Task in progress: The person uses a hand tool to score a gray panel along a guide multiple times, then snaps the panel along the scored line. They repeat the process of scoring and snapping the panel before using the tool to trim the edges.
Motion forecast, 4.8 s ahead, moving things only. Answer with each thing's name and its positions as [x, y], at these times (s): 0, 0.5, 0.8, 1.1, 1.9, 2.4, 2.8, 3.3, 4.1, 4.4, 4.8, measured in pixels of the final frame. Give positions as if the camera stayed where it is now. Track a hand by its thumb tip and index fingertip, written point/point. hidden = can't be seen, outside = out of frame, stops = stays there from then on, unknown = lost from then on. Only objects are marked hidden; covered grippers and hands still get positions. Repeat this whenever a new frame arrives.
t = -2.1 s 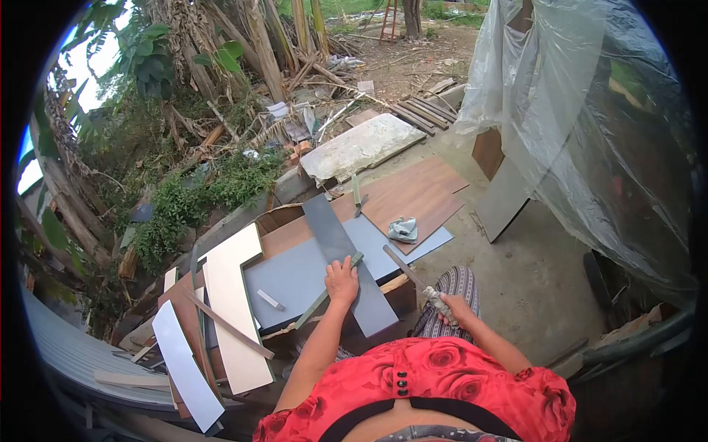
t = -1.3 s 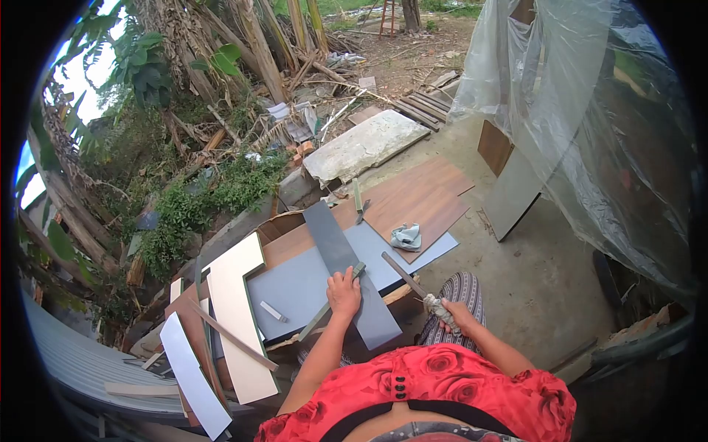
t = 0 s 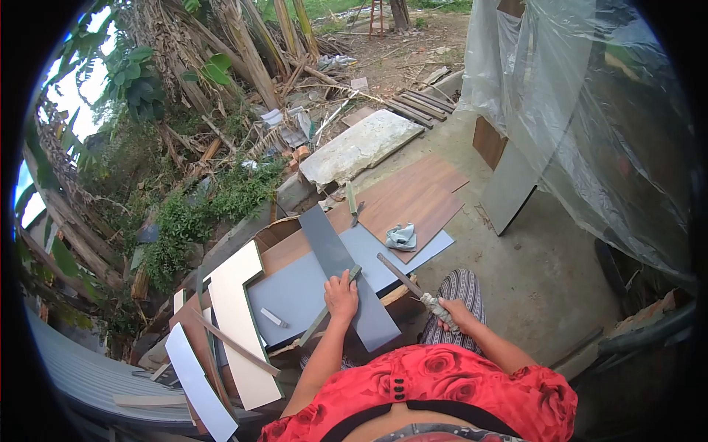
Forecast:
hand saw blade with cloth-wrapped handle: [417, 291] [422, 293] [423, 291] [424, 291] [416, 290] [404, 283] [376, 274] [371, 273] [364, 269] [380, 282] [405, 289]
right hand: [441, 299]/[436, 315] [441, 301]/[436, 316] [441, 300]/[436, 315] [439, 303]/[437, 315] [435, 309]/[433, 314] [419, 307]/[420, 305] [399, 293]/[397, 281] [394, 294]/[392, 284] [392, 291]/[392, 283] [406, 306]/[407, 296] [431, 311]/[427, 299]

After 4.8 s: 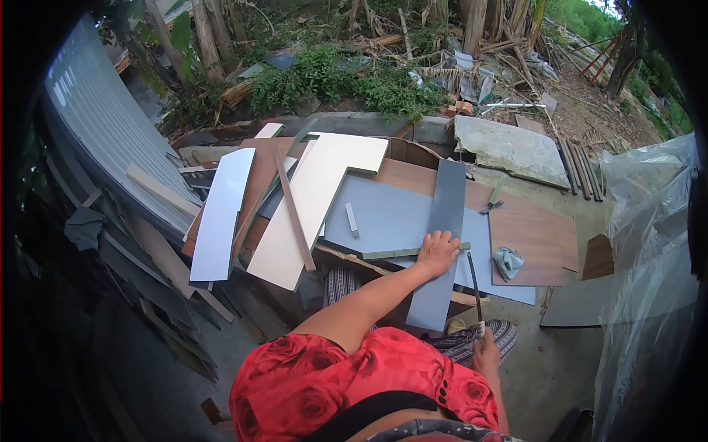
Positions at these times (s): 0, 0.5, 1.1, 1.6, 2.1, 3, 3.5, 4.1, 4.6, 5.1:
hand saw blade with cloth-wrapped handle: [478, 305] [473, 277] [467, 290] [467, 271] [464, 255] [469, 290] [468, 278] [469, 278] [466, 256] [474, 286]
right hand: [477, 340]/[483, 329] [470, 306]/[477, 305] [464, 326]/[471, 321] [465, 303]/[471, 300] [465, 283]/[471, 281] [467, 325]/[474, 324] [466, 309]/[474, 309] [467, 310]/[474, 310] [466, 288]/[473, 285] [474, 318]/[480, 318]

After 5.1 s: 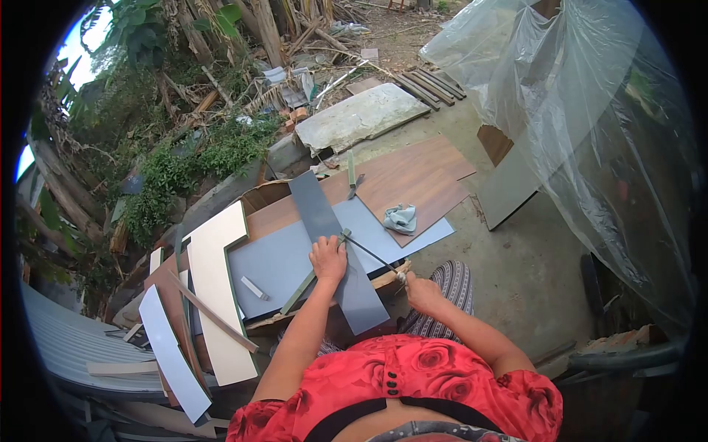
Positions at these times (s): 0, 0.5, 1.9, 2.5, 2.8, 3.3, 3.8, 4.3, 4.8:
hand saw blade with cloth-wrapped handle: [385, 263] [384, 273] [391, 278] [388, 279] [362, 258] [384, 275] [385, 275] [359, 256] [364, 259]
right hand: [407, 287]/[413, 282] [411, 307]/[402, 287] [418, 310]/[407, 291] [412, 309]/[401, 290] [383, 280]/[370, 261] [409, 303]/[397, 283] [410, 305]/[398, 285] [381, 279]/[369, 259] [382, 281]/[370, 260]

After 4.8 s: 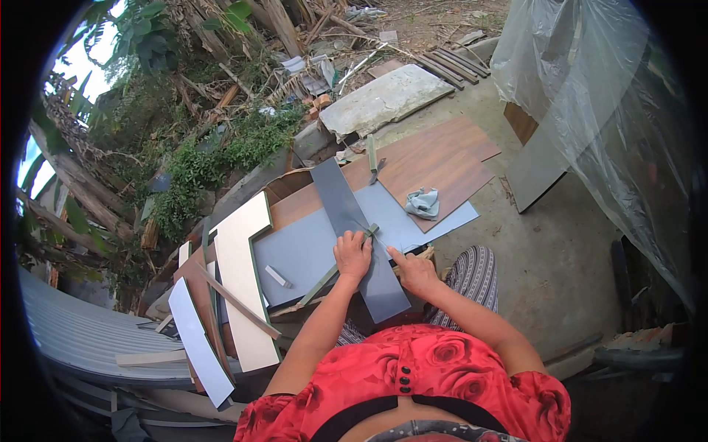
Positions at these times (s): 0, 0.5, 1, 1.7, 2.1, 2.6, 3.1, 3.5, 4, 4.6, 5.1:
hand saw blade with cloth-wrapped handle: [384, 246] [406, 264] [408, 267] [412, 270] [380, 241] [386, 248] [403, 261] [389, 255] [419, 269] [403, 265] [401, 259]
right hand: [403, 268]/[391, 247] [429, 295]/[418, 273] [431, 298]/[420, 277] [435, 300]/[423, 279] [399, 265]/[387, 243] [404, 269]/[392, 249] [428, 290]/[417, 271] [412, 279]/[398, 262] [435, 305]/[433, 275] [421, 285]/[412, 278] [418, 282]/[416, 273]

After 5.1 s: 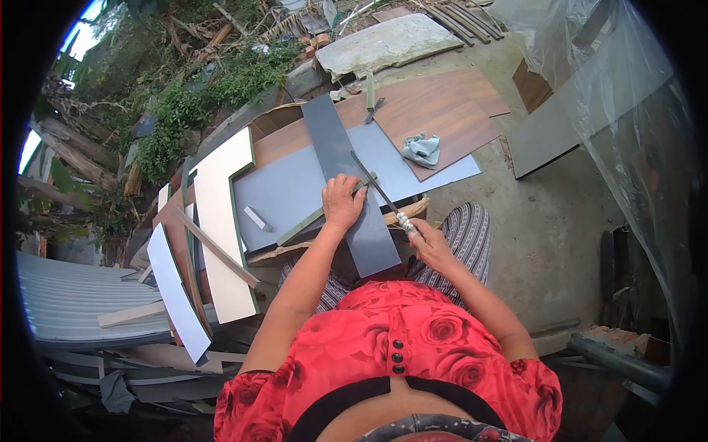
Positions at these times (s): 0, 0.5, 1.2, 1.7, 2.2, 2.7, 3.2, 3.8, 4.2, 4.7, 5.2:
hand saw blade with cloth-wrapped handle: [394, 208] [384, 200] [378, 200] [385, 206] [397, 216] [385, 207] [379, 199] [378, 200] [377, 201] [383, 204] [384, 205]
left hand: [364, 190]/[358, 182] [363, 190]/[358, 183] [362, 188]/[355, 183] [360, 185]/[354, 180] [358, 186]/[351, 181] [367, 195]/[356, 186] [554, 404]/[581, 396] [560, 390]/[581, 377] [563, 379]/[581, 364] [342, 188]/[336, 173] [360, 191]/[355, 181]
right hand: [410, 236]/[409, 224] [399, 225]/[401, 218] [392, 219]/[397, 214] [404, 230]/[408, 224] [418, 245]/[416, 233] [401, 232]/[399, 220] [400, 231]/[397, 216] [400, 232]/[396, 219] [397, 233]/[392, 220] [399, 230]/[399, 221] [400, 231]/[404, 223]

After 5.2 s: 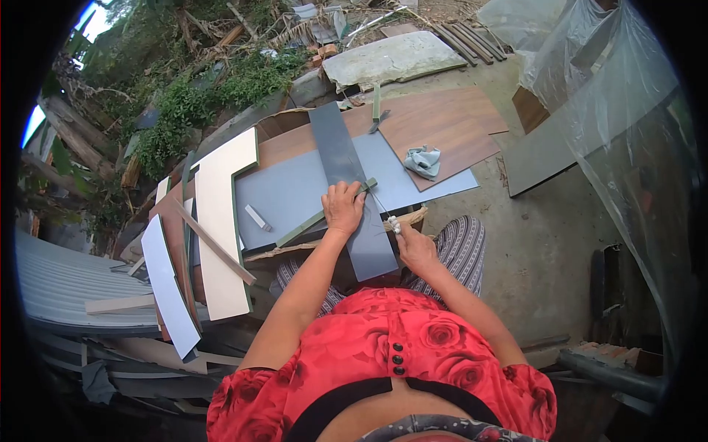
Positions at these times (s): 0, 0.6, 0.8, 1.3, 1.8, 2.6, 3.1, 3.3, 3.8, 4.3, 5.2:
hand saw blade with cloth-wrapped handle: [385, 211] [415, 242] [435, 229] [414, 219] [408, 219] [403, 215] [400, 212] [401, 210] [396, 205] [403, 218] [387, 190]
narrow green-edged board strip: [326, 212] [333, 213] [337, 214] [332, 213] [331, 210] [333, 212] [334, 204] stops
left hand: [362, 196]/[358, 186] [369, 196]/[365, 187] [371, 190]/[366, 183] [373, 192]/[368, 185] [374, 194]/[369, 188] [370, 188]/[366, 185] [370, 181]/[366, 178] stops
right hand: [399, 237]/[403, 230] [435, 275]/[436, 264] [447, 263]/[447, 253] [425, 251]/[427, 236] [420, 249]/[422, 236] [415, 243]/[418, 235] [412, 239]/[416, 233] [412, 235]/[416, 229] [407, 230]/[412, 227] [415, 246]/[419, 241] [399, 214]/[404, 211]

